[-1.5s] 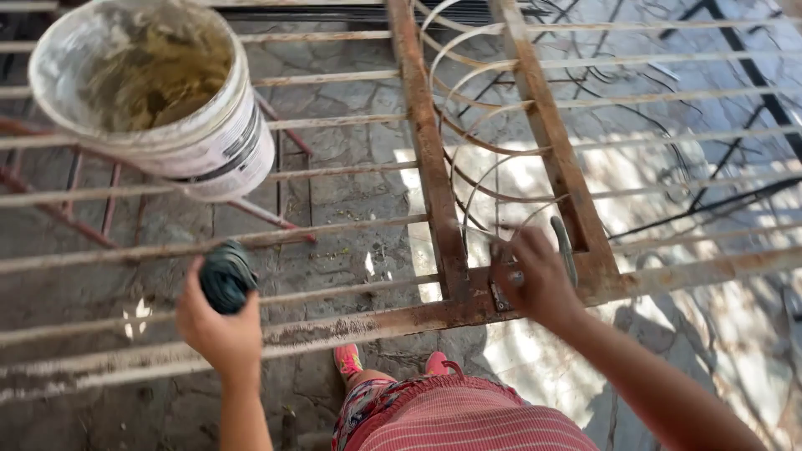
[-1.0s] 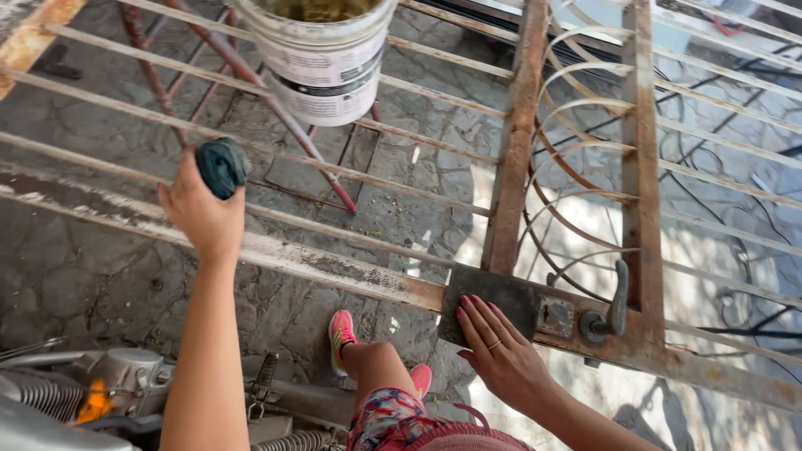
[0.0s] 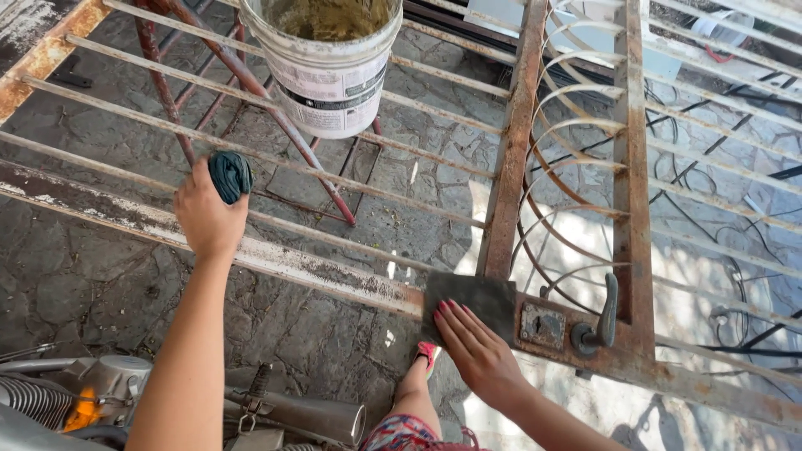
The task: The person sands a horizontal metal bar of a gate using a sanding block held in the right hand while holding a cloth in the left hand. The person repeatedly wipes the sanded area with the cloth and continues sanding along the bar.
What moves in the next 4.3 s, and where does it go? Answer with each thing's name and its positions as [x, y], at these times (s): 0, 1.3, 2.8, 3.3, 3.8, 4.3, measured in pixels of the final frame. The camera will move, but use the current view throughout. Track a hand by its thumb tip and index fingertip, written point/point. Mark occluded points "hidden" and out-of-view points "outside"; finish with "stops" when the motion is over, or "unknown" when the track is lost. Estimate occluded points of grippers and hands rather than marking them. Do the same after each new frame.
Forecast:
dark square sandpaper sheet: [469, 309] [410, 281] [437, 298] [416, 302] [440, 319] [413, 293]
right hand: [447, 345]/[436, 318] [392, 315]/[378, 291] [394, 338]/[402, 299] [378, 357]/[372, 282] [403, 393]/[400, 298] [369, 353]/[372, 271]

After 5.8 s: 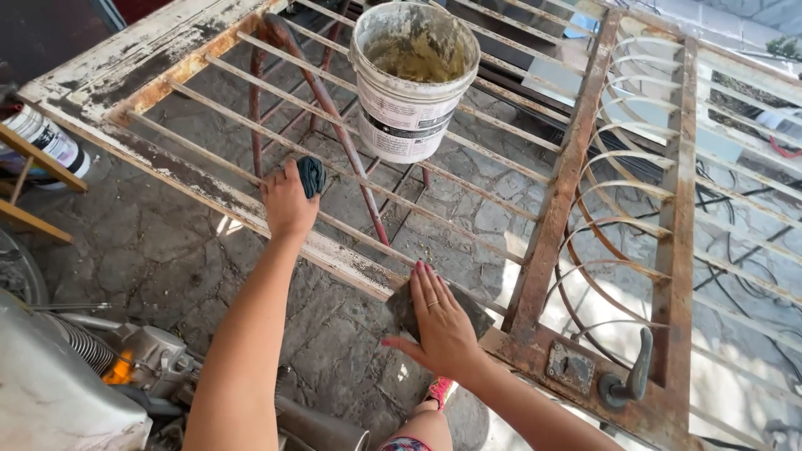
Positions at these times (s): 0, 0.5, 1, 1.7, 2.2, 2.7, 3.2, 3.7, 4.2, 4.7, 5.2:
dark square sandpaper sheet: [439, 311] [432, 304] [476, 341] [486, 346] [490, 332] [464, 322] [475, 340] [493, 335] [448, 321] [464, 338] [464, 318]
right hand: [382, 342]/[412, 271] [377, 322]/[408, 263] [413, 378]/[455, 305] [428, 389]/[460, 308] [431, 365]/[468, 291] [410, 357]/[439, 283] [427, 388]/[441, 306] [437, 382]/[463, 302] [394, 369]/[418, 289] [418, 396]/[431, 313] [418, 351]/[438, 279]

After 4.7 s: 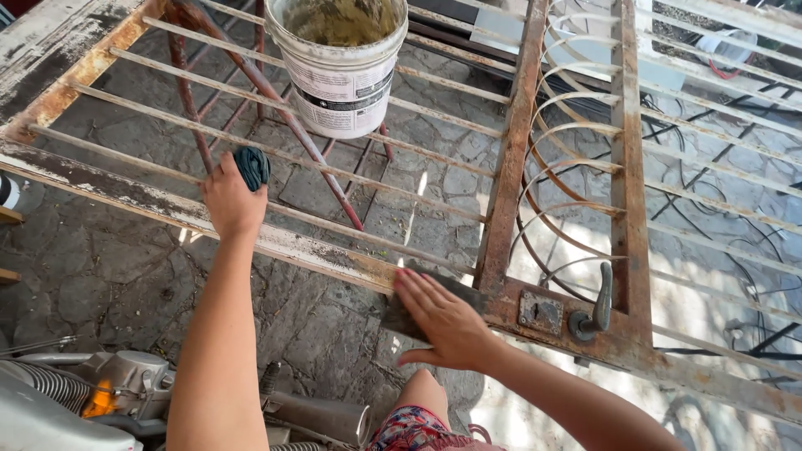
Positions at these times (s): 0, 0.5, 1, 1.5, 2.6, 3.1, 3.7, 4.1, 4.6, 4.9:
dark green cloth: [252, 167] [253, 168] [251, 167] [251, 165] [246, 165] [274, 185] [267, 191] [265, 188] [256, 187] [275, 195]
dark square sandpaper sheet: [432, 304] [429, 285] [415, 282] [428, 298] [425, 288] [435, 298] [451, 288] [443, 292] [463, 304] [465, 305]
left hand: [263, 188]/[226, 155] [267, 183]/[227, 155] [264, 183]/[227, 155] [261, 184]/[227, 154] [261, 180]/[223, 152] [294, 187]/[255, 165] [288, 193]/[243, 179] [288, 189]/[244, 176] [268, 184]/[229, 162] [264, 178]/[250, 139]
right hand: [395, 368]/[396, 286] [388, 325]/[398, 251] [370, 324]/[384, 250] [382, 355]/[395, 270] [371, 333]/[396, 256] [387, 346]/[402, 269] [398, 327]/[424, 255] [390, 332]/[416, 257] [413, 340]/[439, 272] [415, 340]/[439, 273]

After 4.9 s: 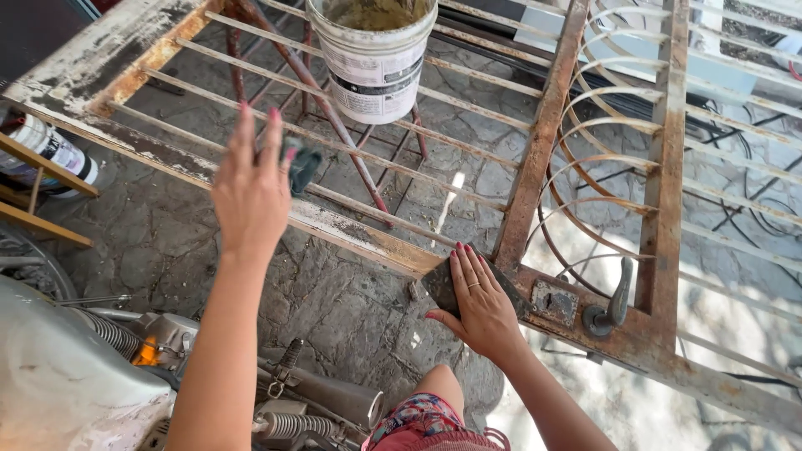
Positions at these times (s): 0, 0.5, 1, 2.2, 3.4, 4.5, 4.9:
dark green cloth: [298, 167] [267, 163] [322, 216] stops
dark square sandpaper sheet: [474, 287] [476, 288] [477, 287] [413, 256] [449, 281] [467, 281] [454, 291]
left hand: [289, 150]/[279, 113] [195, 85]/[211, 120] [306, 208]/[318, 195] [348, 211]/[332, 189] [345, 207]/[335, 196] stops
right hand: [422, 316]/[450, 254] [427, 318]/[454, 253] [423, 321]/[454, 255] [358, 309]/[386, 227] [399, 330]/[425, 246] [416, 323]/[446, 244] [410, 339]/[431, 258]

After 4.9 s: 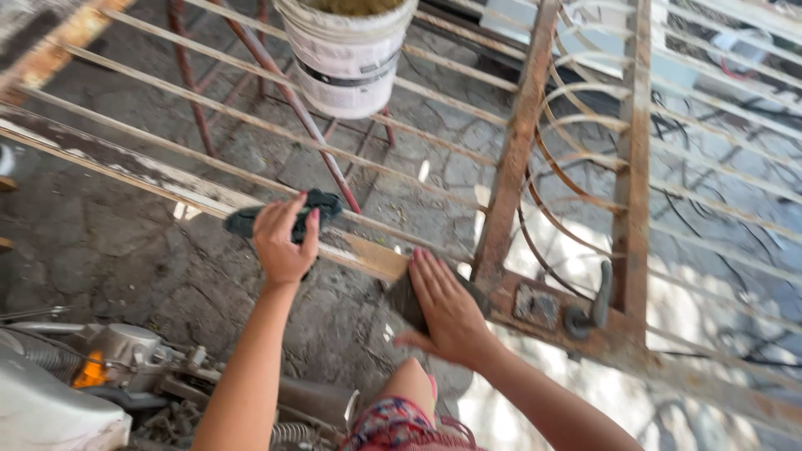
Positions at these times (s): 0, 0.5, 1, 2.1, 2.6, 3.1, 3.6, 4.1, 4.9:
dark square sandpaper sheet: [435, 297] [472, 301] [436, 296] [453, 324] [450, 314] [481, 315] [461, 325] [451, 304] [459, 303]
right hand: [391, 349]/[411, 263] [430, 356]/[447, 270] [393, 344]/[408, 262] [408, 357]/[432, 286] [402, 356]/[428, 274] [424, 361]/[455, 281] [423, 380]/[436, 296] [406, 359]/[430, 270] [414, 357]/[439, 268]

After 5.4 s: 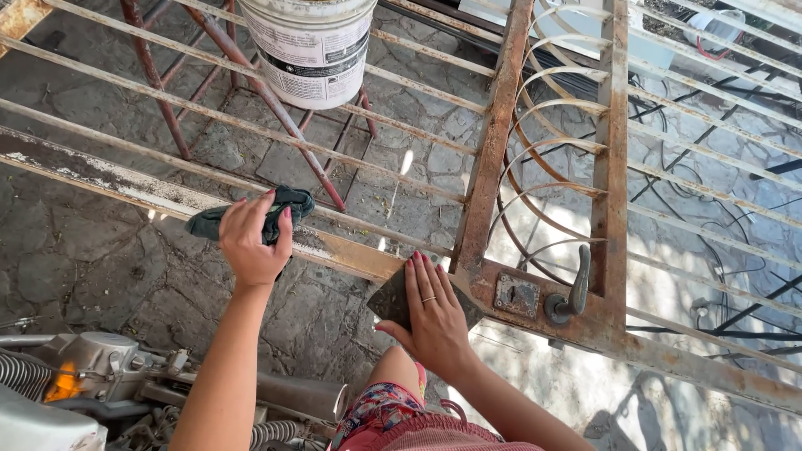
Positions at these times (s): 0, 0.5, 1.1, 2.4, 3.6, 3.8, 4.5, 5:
dark square sandpaper sheet: [424, 298] [417, 304] [434, 300] [439, 306] [454, 319] [440, 311] [420, 311] [428, 298]
right hand: [371, 329]/[406, 263] [363, 341]/[396, 264] [384, 354]/[409, 270] [385, 339]/[420, 269] [409, 357]/[440, 286] [395, 335]/[428, 270] [367, 344]/[397, 270] [385, 321]/[414, 262]

